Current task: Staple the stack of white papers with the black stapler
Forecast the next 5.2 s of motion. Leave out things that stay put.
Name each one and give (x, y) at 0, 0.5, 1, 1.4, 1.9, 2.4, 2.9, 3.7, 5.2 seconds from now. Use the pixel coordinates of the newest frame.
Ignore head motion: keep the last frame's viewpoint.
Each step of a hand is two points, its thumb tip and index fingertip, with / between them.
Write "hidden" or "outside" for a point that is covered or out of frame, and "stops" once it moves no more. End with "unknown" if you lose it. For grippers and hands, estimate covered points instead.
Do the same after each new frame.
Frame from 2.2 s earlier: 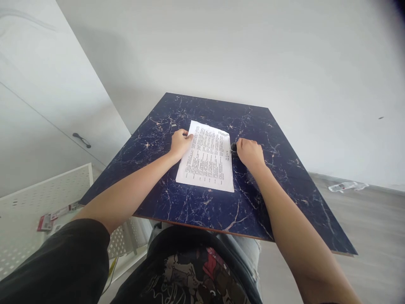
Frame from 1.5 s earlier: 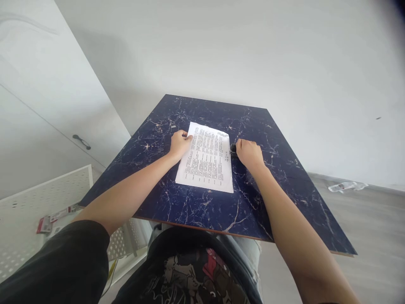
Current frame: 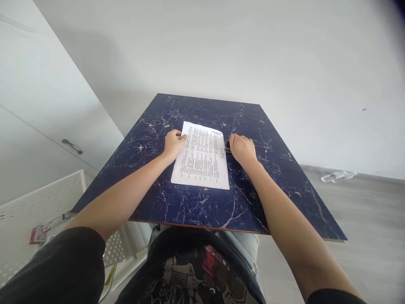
stack of white printed papers: (202, 156) (201, 156) (202, 159) (203, 159) (214, 160) stops
black stapler: (228, 146) (234, 147) (241, 146) (243, 145) (244, 137) (214, 146) stops
left hand: (186, 136)/(184, 137) (185, 136)/(184, 137) (187, 139)/(184, 134) (199, 148)/(200, 150) (210, 162)/(214, 157) (193, 134)/(197, 135) (194, 132)/(198, 135) (190, 127)/(197, 135) (184, 126)/(192, 134)
right hand: (233, 136)/(232, 143) (241, 134)/(238, 142) (245, 133)/(244, 143) (242, 152)/(247, 148) (242, 141)/(246, 136) (214, 150)/(214, 141) (225, 136)/(224, 135) (228, 146)/(220, 143) (225, 144)/(221, 144)

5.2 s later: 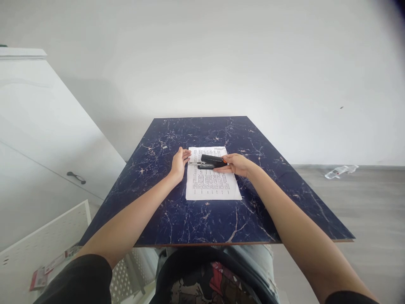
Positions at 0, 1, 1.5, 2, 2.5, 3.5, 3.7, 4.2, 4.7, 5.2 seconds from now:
black stapler: (212, 162) (212, 162) (202, 152) (200, 152) (210, 156) (211, 158) (210, 157) (213, 158) (209, 158) (209, 158)
strip of staples: hidden hidden hidden (181, 161) (180, 161) hidden hidden hidden (163, 145) (164, 148)
left hand: (181, 147)/(189, 152) (180, 147)/(190, 150) (170, 147)/(186, 142) (169, 146)/(189, 144) (169, 147)/(185, 149) (196, 151)/(208, 151) (198, 151)/(208, 151) (191, 151)/(208, 150) (166, 145)/(166, 150) (164, 151)/(164, 145)
right hand: (220, 158)/(217, 158) (215, 167)/(213, 161) (213, 157)/(206, 150) (213, 159)/(204, 151) (211, 161)/(212, 156) (194, 174)/(188, 177) (195, 172)/(190, 175) (194, 172)/(191, 174) (237, 146)/(237, 145) (245, 151)/(244, 147)

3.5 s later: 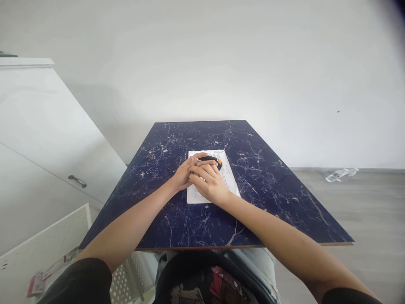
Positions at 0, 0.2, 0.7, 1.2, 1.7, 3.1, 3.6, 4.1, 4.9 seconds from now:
strip of staples: hidden hidden hidden (164, 148) (165, 151) (181, 152) (191, 158) stops
left hand: (196, 155)/(207, 155) (197, 155)/(208, 155) (190, 155)/(207, 153) (166, 149)/(166, 154) (165, 154)/(164, 149) (181, 150)/(182, 150) (193, 160)/(195, 158) stops
right hand: (194, 177)/(188, 180) (195, 175)/(190, 178) (194, 176)/(191, 177) (236, 150)/(236, 148) (244, 154)/(243, 150) (247, 154)/(245, 153) (244, 151)/(241, 151) (227, 156)/(224, 156) (222, 156)/(221, 156)

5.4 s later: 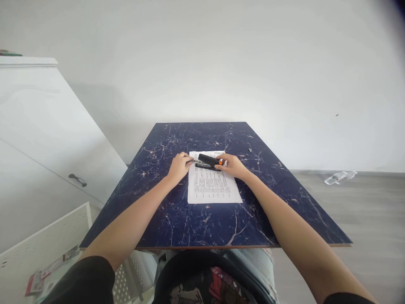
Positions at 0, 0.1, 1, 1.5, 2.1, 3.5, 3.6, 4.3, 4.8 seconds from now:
left hand: (191, 162)/(194, 160) (191, 162)/(195, 160) (183, 153)/(187, 154) (190, 158)/(192, 156) (191, 161)/(194, 159) (190, 163)/(193, 160) (191, 162)/(193, 160) (186, 161)/(188, 160) (191, 161)/(192, 162)

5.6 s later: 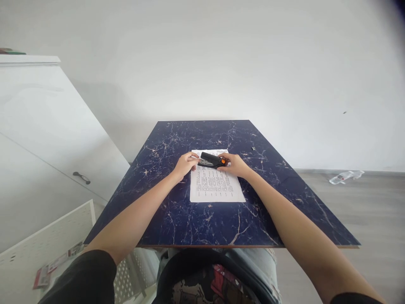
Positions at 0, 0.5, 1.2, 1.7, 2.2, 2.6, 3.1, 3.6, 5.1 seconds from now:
stack of white printed papers: (215, 177) (215, 177) (215, 177) (215, 177) (215, 177) (215, 177) (223, 178) (234, 181) (270, 188)
black stapler: (212, 160) (213, 160) (212, 160) (215, 161) (214, 161) (210, 161) (217, 164) (227, 166) (262, 174)
left hand: (201, 161)/(199, 160) (201, 161)/(200, 160) (195, 158)/(195, 158) stops
right hand: (219, 169)/(218, 160) (219, 169)/(217, 160) (219, 168)/(217, 161) (222, 168)/(221, 163) (221, 169)/(222, 164) (216, 171)/(215, 164) (225, 173)/(224, 166) (236, 178)/(237, 170) (202, 169)/(206, 174)

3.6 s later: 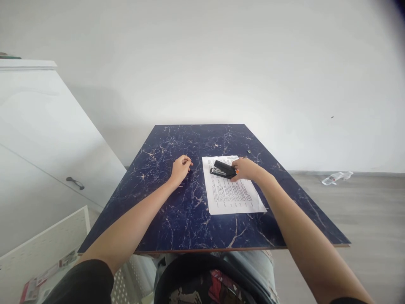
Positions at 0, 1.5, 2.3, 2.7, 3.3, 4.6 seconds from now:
stack of white printed papers: (230, 184) (264, 190) (264, 190) (264, 190) (264, 190) (258, 192)
black stapler: (223, 170) (257, 177) (257, 177) (257, 177) (257, 177) (251, 176)
left hand: (190, 163)/(191, 162) (190, 163)/(191, 164) (191, 164)/(193, 165) (191, 163)/(192, 163) (196, 158)/(183, 168) (242, 218)/(223, 211)
right hand: (233, 181)/(233, 173) (199, 173)/(203, 178) (190, 177)/(192, 180) (190, 177)/(192, 180) (191, 179)/(194, 182) (256, 180)/(254, 176)

